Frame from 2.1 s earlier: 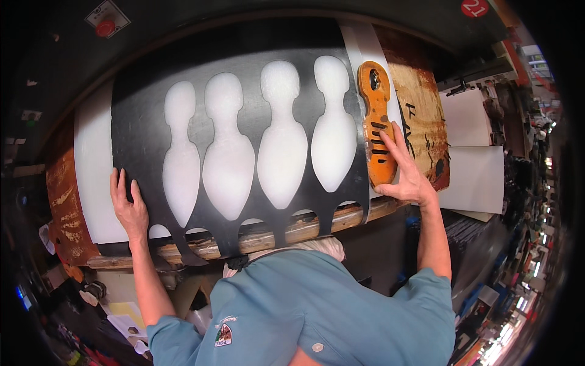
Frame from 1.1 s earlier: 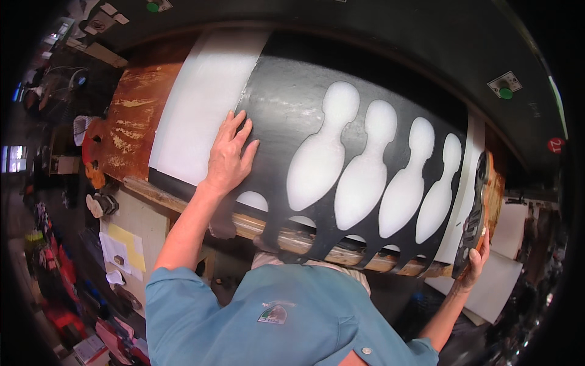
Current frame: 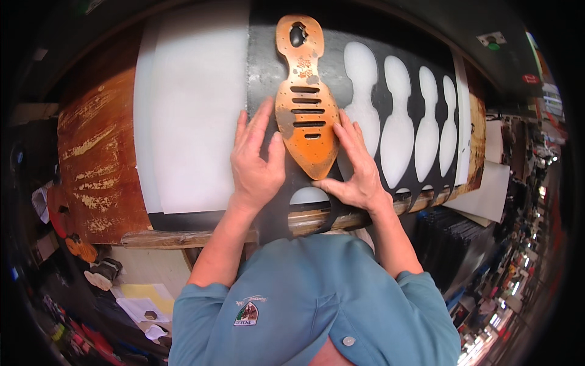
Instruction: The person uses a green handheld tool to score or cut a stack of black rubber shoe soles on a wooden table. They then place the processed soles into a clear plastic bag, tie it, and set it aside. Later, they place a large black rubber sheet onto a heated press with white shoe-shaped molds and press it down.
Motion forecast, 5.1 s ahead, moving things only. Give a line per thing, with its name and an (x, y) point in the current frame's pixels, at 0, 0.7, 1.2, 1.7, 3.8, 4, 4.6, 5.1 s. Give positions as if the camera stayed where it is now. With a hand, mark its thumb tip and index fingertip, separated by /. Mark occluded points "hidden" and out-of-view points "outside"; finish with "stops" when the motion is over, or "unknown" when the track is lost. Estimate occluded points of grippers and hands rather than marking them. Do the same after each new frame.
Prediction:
orange sole-shaped cutting die: (305, 96) (298, 98) (285, 109) stops
large black rubber sheet: (352, 119) (352, 119) (355, 115) (340, 121) (362, 119) (362, 119) (338, 72) (330, 74)
sliding wooden press table with white cutting board: (283, 133) (283, 133) (292, 111) (304, 102) (392, 105) (392, 105) (344, 82) (308, 79)
left hand: (276, 136)/(271, 102) (264, 133)/(257, 100) (306, 210)/(308, 208) (296, 183)/(290, 184) unknown
right hand: (314, 181)/(332, 121) (315, 174)/(335, 126) (350, 182)/(357, 175) (372, 187)/(386, 177) (503, 136)/(509, 136) (503, 135)/(508, 135) (477, 96)/(476, 91) (488, 63)/(484, 62)

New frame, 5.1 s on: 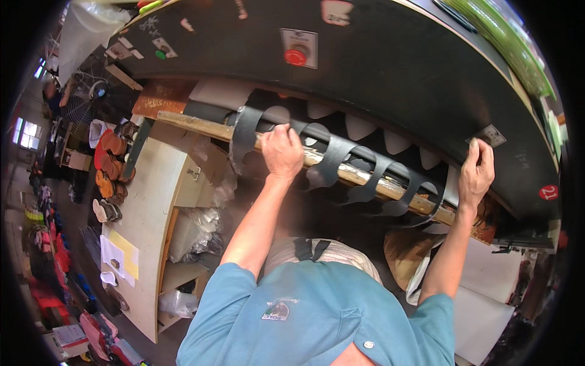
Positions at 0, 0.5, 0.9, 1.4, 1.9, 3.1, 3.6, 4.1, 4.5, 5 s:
orange sole-shaped cutting die: (278, 153) (278, 153) (278, 153) (278, 153) (291, 138) (315, 150) (311, 163) stops
large black rubber sheet: (336, 151) (362, 152) (363, 157) (348, 179) (339, 176) (305, 177) stops
black slotted rubber sole: hidden hidden hidden hidden hidden (249, 147) (241, 172) (238, 172) (176, 142) (175, 140)
sliding wooden press table with white cutting board: (320, 151) (326, 132) (327, 134) (315, 153) (306, 189) stops
left hand: (292, 131)/(287, 126) (309, 136)/(300, 128) (309, 137)/(300, 127) (273, 199)/(274, 177) (263, 161)/(269, 145) (219, 164)/(225, 158) (208, 184)/(216, 181) (218, 174)/(226, 171) (162, 148)/(164, 144) (262, 125)/(271, 117)
right hand: (474, 144)/(472, 145) (430, 180)/(432, 181) (431, 180)/(434, 180) (418, 218)/(426, 216) (272, 179)/(299, 148) (322, 176)/(330, 155) (300, 204)/(320, 174) (268, 143)/(275, 136) (404, 153)/(394, 162) (302, 211)/(336, 183)

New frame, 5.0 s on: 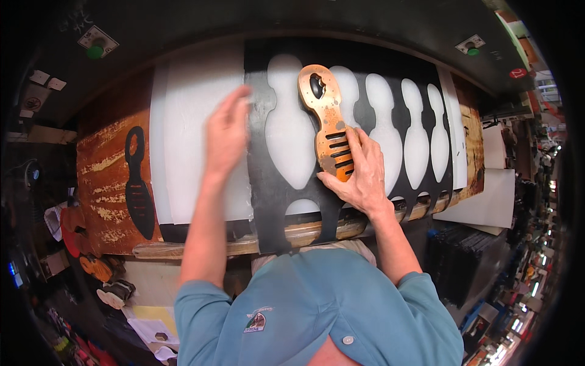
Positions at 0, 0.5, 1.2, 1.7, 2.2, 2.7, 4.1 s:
orange sole-shaped cutting die: (330, 124) (376, 133) (388, 136) (413, 148) (387, 123) (370, 133) (293, 116)
large black rubber sheet: (356, 133) (351, 130) (358, 136) (361, 140) (340, 133) (333, 139) (333, 139)
left hand: (239, 104)/(241, 90) (321, 113)/(308, 83) (337, 134)/(320, 121) (367, 195)/(355, 179) (335, 264)/(333, 259) (253, 160)/(238, 143) (237, 98)/(230, 81)
right hand: (328, 176)/(351, 132) (366, 176)/(370, 131) (372, 180)/(387, 144) (401, 179)/(407, 144) (373, 173)/(384, 135) (362, 185)/(372, 149) (337, 164)/(340, 120)

